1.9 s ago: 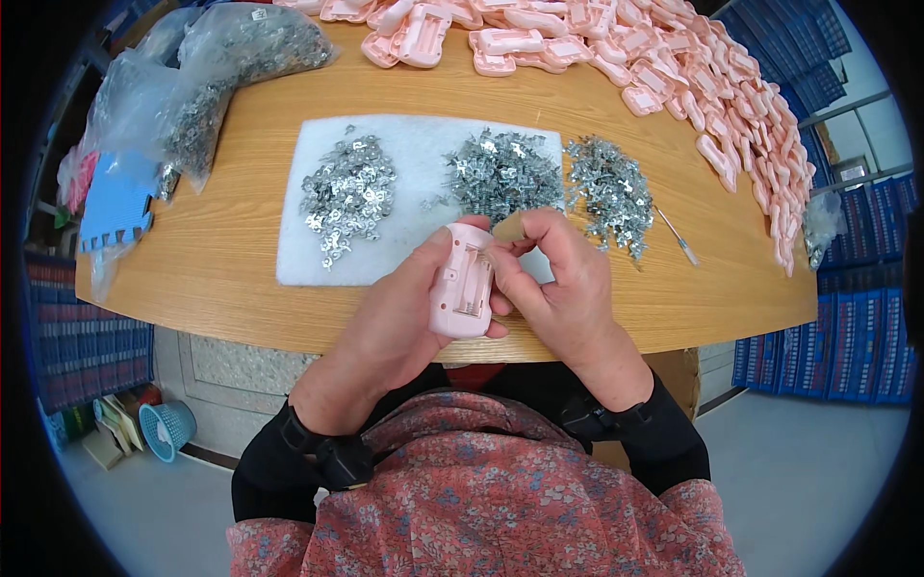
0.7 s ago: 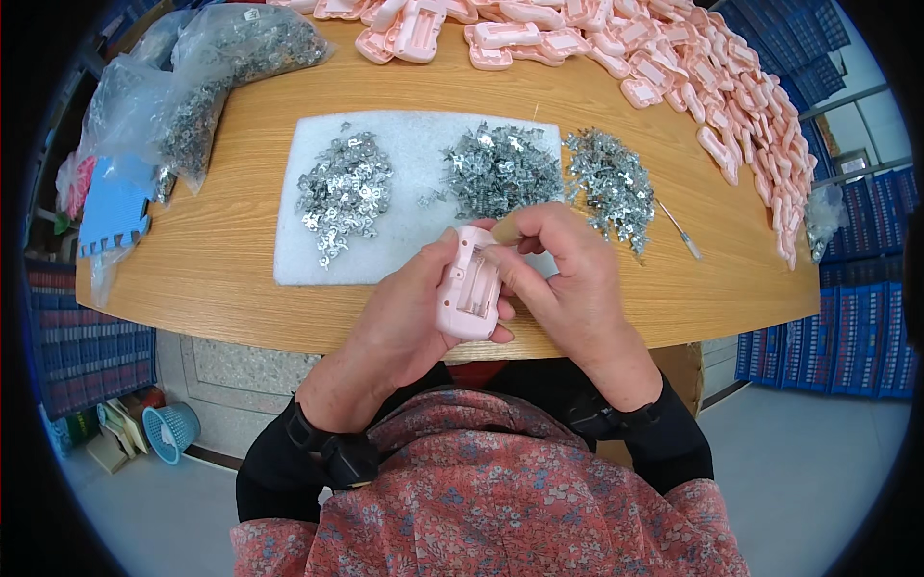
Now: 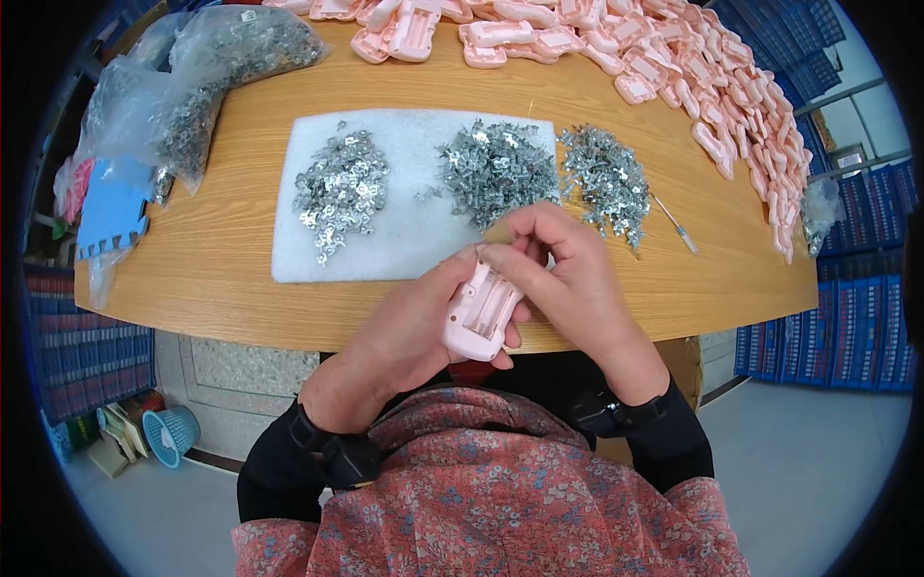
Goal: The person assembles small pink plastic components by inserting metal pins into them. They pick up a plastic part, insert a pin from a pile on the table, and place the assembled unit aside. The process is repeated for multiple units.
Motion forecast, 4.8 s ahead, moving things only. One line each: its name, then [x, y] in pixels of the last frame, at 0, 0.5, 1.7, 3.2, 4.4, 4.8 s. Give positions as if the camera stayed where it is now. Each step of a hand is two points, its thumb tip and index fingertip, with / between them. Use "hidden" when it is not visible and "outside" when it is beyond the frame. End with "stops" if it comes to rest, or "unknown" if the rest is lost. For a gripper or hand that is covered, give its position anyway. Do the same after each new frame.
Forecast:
pink plastic casing: [484, 309] [483, 306] [496, 303] [500, 299] [460, 288] [458, 307]
left hand: [472, 245]/[519, 267] [475, 244]/[520, 266] [487, 239]/[526, 245] [488, 265]/[499, 228] [467, 259]/[500, 250] [465, 264]/[510, 277]
right hand: [492, 258]/[502, 243] [496, 261]/[499, 255] [512, 261]/[508, 260] [523, 263]/[519, 250] [535, 265]/[532, 246] [508, 280]/[504, 271]

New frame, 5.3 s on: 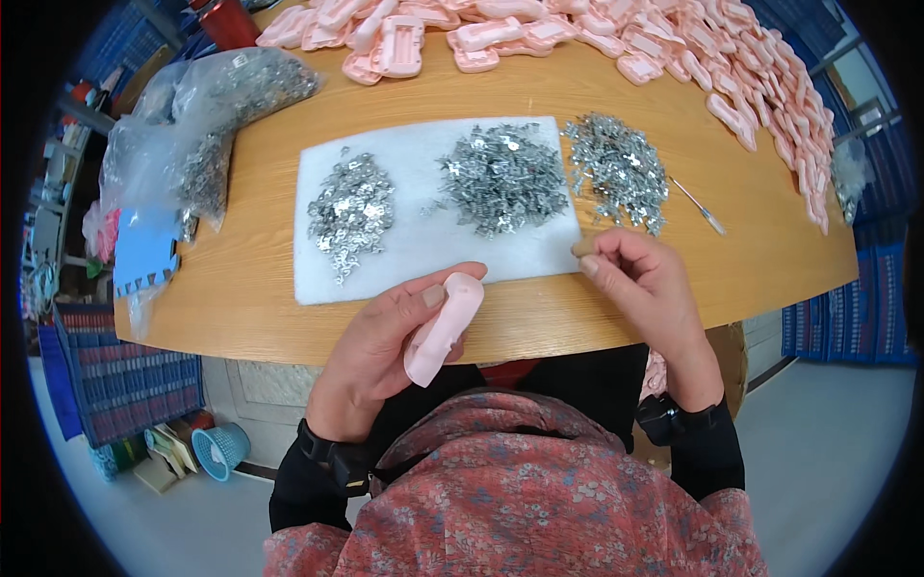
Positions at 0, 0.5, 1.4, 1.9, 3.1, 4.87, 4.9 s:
pink plastic casing: [443, 327] [411, 356] [412, 354] hidden [405, 260] [453, 297] [454, 297]
left hand: [438, 282]/[480, 272] [379, 329]/[425, 291] [409, 356]/[453, 319] unknown
right hand: [585, 261]/[585, 258] [442, 239]/[436, 227] [400, 256]/[389, 244] [423, 247]/[403, 232] [461, 283]/[458, 254] [479, 273]/[469, 249] [480, 272]/[471, 246]

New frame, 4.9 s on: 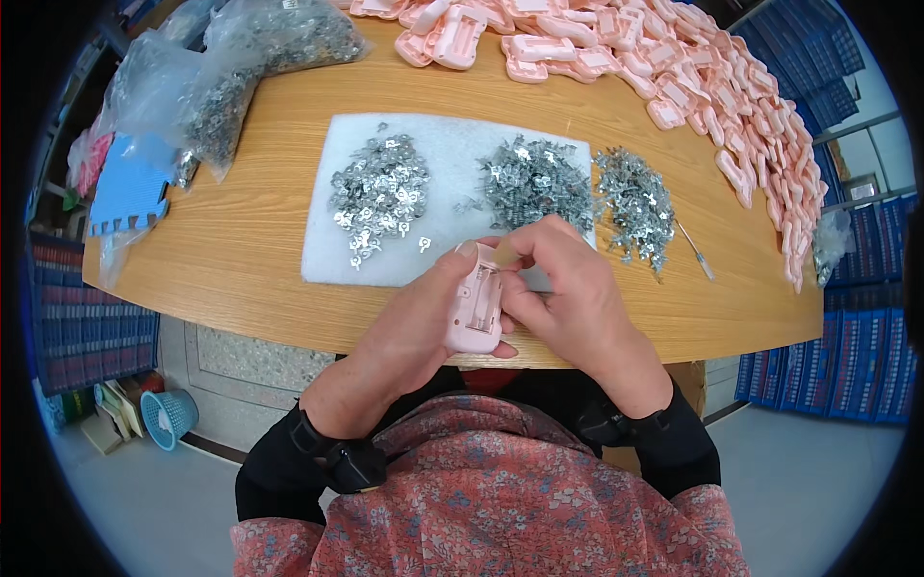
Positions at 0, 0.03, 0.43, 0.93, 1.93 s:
pink plastic casing: [475, 299] [476, 299] [474, 299] [503, 315] [455, 326]
left hand: [461, 245]/[508, 271] [460, 246]/[507, 272] [458, 245]/[503, 256] [483, 267]/[499, 252] [484, 281]/[515, 297]
right hand: [510, 280]/[509, 255] [511, 279]/[511, 253] [512, 281]/[509, 264] [529, 271]/[523, 249] [506, 295]/[501, 290]

